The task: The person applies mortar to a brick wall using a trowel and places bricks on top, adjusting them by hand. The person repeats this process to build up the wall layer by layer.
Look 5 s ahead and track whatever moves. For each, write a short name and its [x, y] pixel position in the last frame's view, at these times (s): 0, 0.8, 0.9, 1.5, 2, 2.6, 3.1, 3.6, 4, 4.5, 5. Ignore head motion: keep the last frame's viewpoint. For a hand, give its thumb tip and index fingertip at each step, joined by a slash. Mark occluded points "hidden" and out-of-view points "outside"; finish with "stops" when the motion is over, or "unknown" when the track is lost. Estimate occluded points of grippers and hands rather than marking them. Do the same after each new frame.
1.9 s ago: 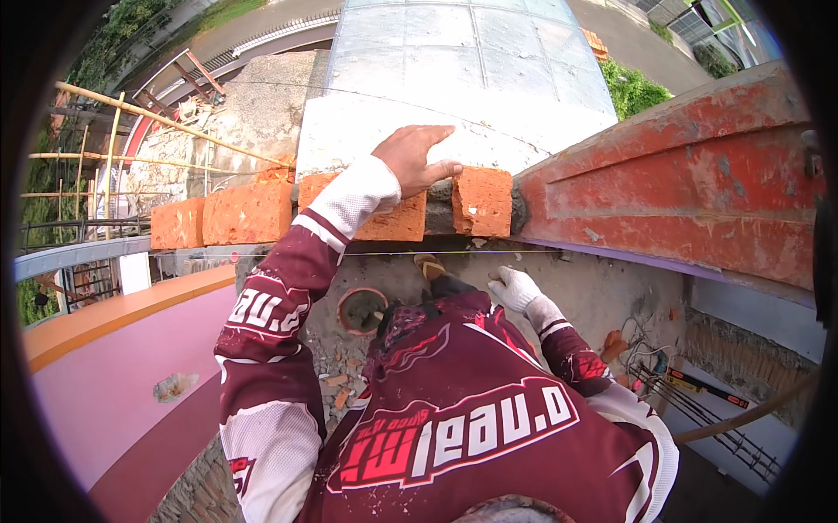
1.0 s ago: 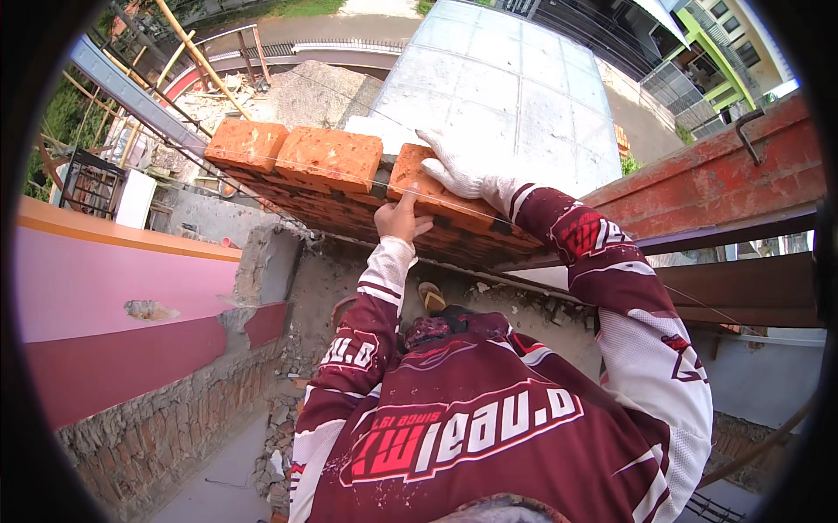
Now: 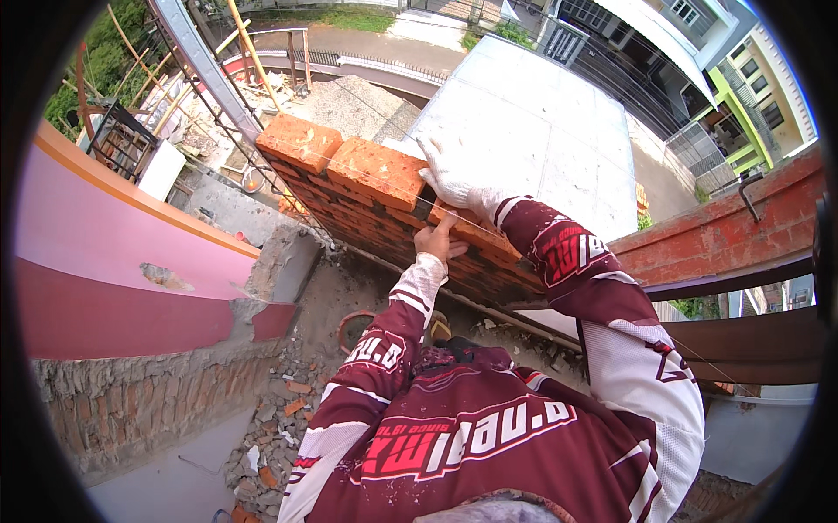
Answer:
wooden-handled trowel: hidden hidden hidden hidden hidden [378, 349] [378, 349] [378, 349] [378, 349] [378, 343] [358, 342]
left hand: [456, 217]/[451, 229] [415, 206]/[365, 193] [419, 218]/[367, 197] [433, 235]/[420, 219] [431, 244]/[415, 235] [412, 435]/[418, 435] [441, 419]/[438, 432] [462, 408]/[459, 415] [502, 418]/[489, 434] [512, 399]/[496, 425] [507, 400]/[494, 425]
right hand: [426, 169]/[427, 137] [413, 176]/[421, 167] [421, 155]/[432, 145] [472, 294]/[469, 291] [465, 310]/[464, 310] [512, 362]/[514, 360] [502, 348]/[505, 344] [467, 346]/[469, 337] [406, 364]/[412, 355] [394, 347]/[397, 347] [365, 337]/[364, 333]

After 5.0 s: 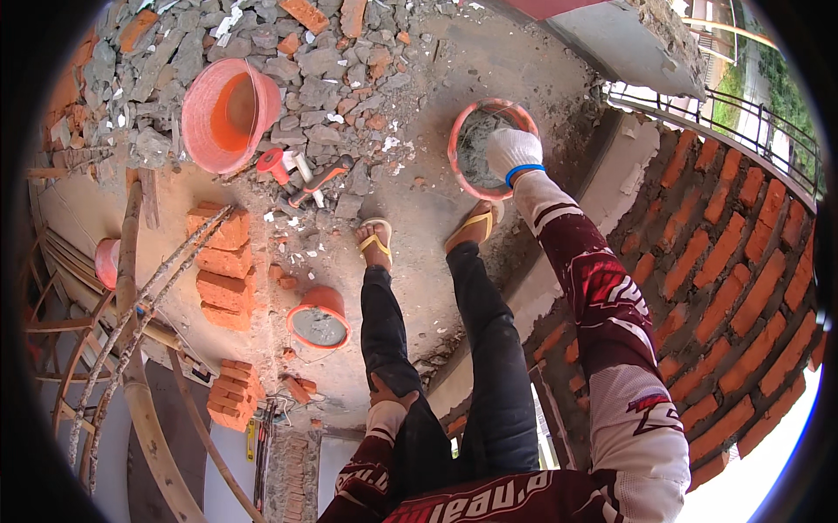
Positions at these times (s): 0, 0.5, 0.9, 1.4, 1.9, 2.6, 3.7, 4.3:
pink bucket of mortar: [490, 149] [490, 149] [490, 149] [492, 150] [503, 151] [504, 161] [506, 163] [480, 219]
wooden-handled trowel: [495, 146] [541, 143] [517, 171] [500, 180] [512, 154] [503, 194] [539, 200] [474, 281]
left hand: [418, 396]/[368, 373] [408, 368]/[369, 342] [461, 149]/[440, 143] [458, 143]/[443, 159] [471, 145]/[459, 160] [480, 172]/[469, 174] [477, 172]/[475, 168] [408, 243]/[411, 202]
right hand: [496, 154]/[501, 149] [546, 170]/[554, 159] [520, 191]/[528, 194] [513, 192]/[488, 198] [521, 183]/[515, 197] [499, 211]/[504, 212] [528, 238]/[538, 235] [457, 297]/[461, 285]

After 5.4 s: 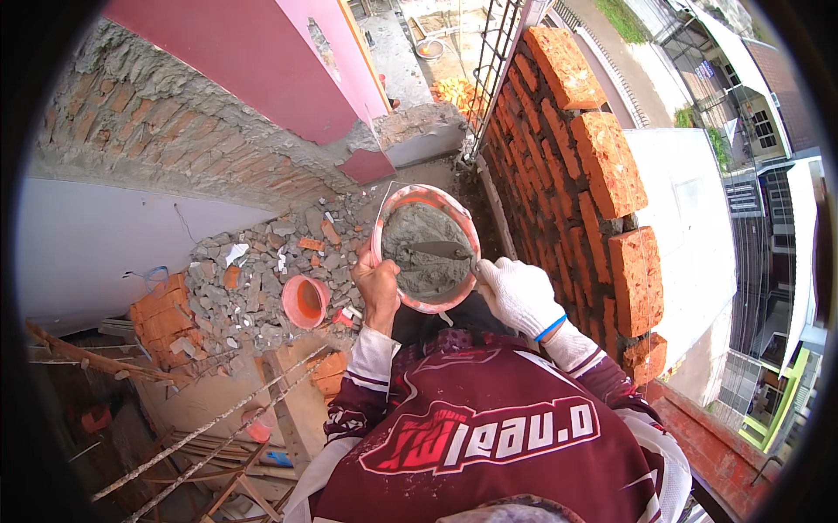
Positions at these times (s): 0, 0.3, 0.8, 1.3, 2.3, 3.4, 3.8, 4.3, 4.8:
pink bucket of mortar: [426, 248] [438, 220] [461, 173] [460, 144] [448, 144] [463, 155] [474, 147] [455, 148] [459, 147]
wooden-handled trowel: [448, 251] [452, 263] [464, 219] [587, 67] [450, 165] [448, 194] [496, 157] [617, 98] [486, 133]
left hand: [390, 266]/[380, 230] [404, 227]/[398, 186] [424, 167]/[435, 133] [428, 135]/[421, 129] [414, 128]/[430, 99] [434, 135]/[450, 115] [435, 131]/[427, 127] [422, 133]/[420, 126] [433, 133]/[451, 104]
right hand: [484, 285]/[491, 276] [459, 275]/[465, 273] [469, 230]/[468, 236] [608, 105]/[593, 119] [464, 190]/[469, 189] [453, 205]/[453, 218] [517, 183]/[512, 199] [634, 145]/[639, 147] [487, 174]/[493, 173]

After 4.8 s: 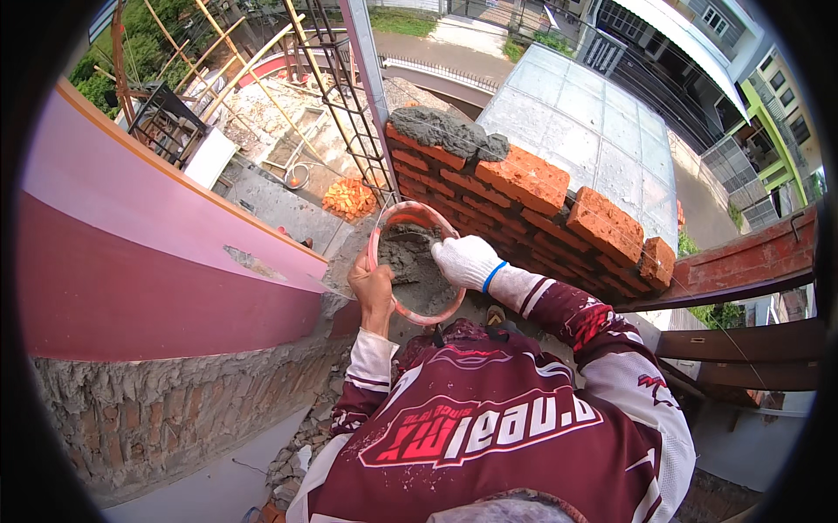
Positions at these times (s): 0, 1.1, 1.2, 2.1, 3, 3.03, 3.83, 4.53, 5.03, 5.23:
pink bucket of mortar: [414, 263] [437, 241] [440, 243] [439, 259] [435, 264] [436, 264] [436, 258] [453, 258] [460, 266] [457, 271]
wooden-handled trowel: [422, 237] [471, 247] [493, 207] [451, 228] [452, 257] [456, 249] [467, 244] [467, 291] [575, 184] [586, 182]
left hand: [388, 270]/[380, 238] [397, 251]/[389, 255] [401, 251]/[393, 253] [410, 262]/[408, 234] [405, 265]/[400, 230] [407, 265]/[403, 230] [409, 264]/[406, 228] [417, 261]/[412, 247] [427, 274]/[424, 260] [426, 279]/[423, 266]
right hand: [449, 263]/[451, 258] [499, 255]/[501, 266] [526, 222]/[525, 232] [470, 257]/[471, 252] [492, 287]/[492, 278] [492, 283]/[495, 276] [487, 280]/[494, 276] [483, 305]/[488, 315] [601, 217]/[600, 226] [611, 213]/[615, 206]

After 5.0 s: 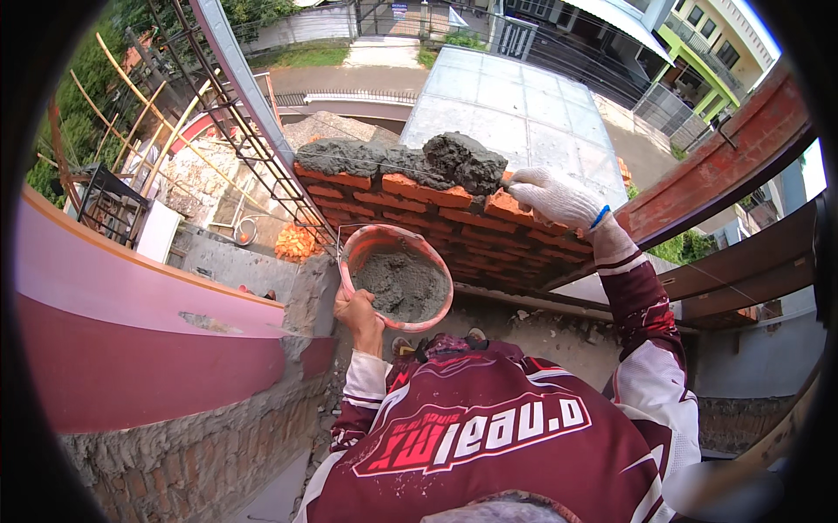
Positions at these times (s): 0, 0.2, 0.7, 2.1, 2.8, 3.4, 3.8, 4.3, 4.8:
pink bucket of mortar: [395, 277] [396, 283] [415, 284] [408, 287] [416, 288] [426, 285] [418, 293] [428, 286] [424, 277]
wooden-handled trowel: [479, 169] [494, 164] [436, 258] [431, 319] [428, 322] [513, 189] [561, 166] [447, 327] [427, 273]
left hand: [366, 293]/[360, 280] [368, 298]/[362, 286] [395, 290]/[386, 265] [381, 299]/[368, 271] [389, 295]/[383, 282] [391, 303]/[384, 292] [392, 309]/[372, 280] [401, 293]/[400, 271] [392, 291]/[385, 264]
right hand: [513, 194]/[517, 202] [528, 187]/[531, 179] [467, 280]/[473, 271] [443, 321]/[446, 316] [440, 326]/[448, 328] [544, 210]/[542, 216] [582, 211]/[586, 195] [462, 326]/[466, 326] [453, 290]/[453, 285]

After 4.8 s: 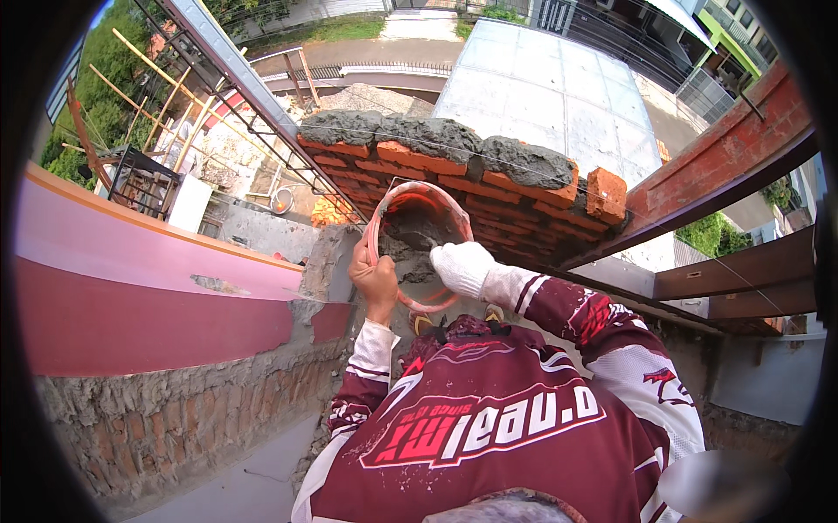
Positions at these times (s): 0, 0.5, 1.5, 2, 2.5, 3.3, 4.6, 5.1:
pink bucket of mortar: [418, 246] [416, 258] [418, 257] [425, 250] [428, 255] [444, 255] [411, 278] [398, 292]
wooden-handled trowel: [422, 242] [422, 239] [430, 291] [447, 279] [448, 231] [481, 248] [513, 271] [523, 287]
left hand: [384, 259]/[378, 231] [385, 265]/[381, 246] [386, 266]/[378, 239] [395, 258]/[395, 247] [399, 263]/[397, 259] [403, 270]/[399, 254] [376, 290]/[373, 274] [361, 305]/[360, 290]
right hand: [448, 261]/[449, 256] [458, 266]/[456, 257] [444, 297]/[447, 292] [460, 286]/[467, 283] [482, 264]/[484, 259] [509, 266]/[512, 273] [540, 271]/[540, 257] [541, 270]/[536, 262]

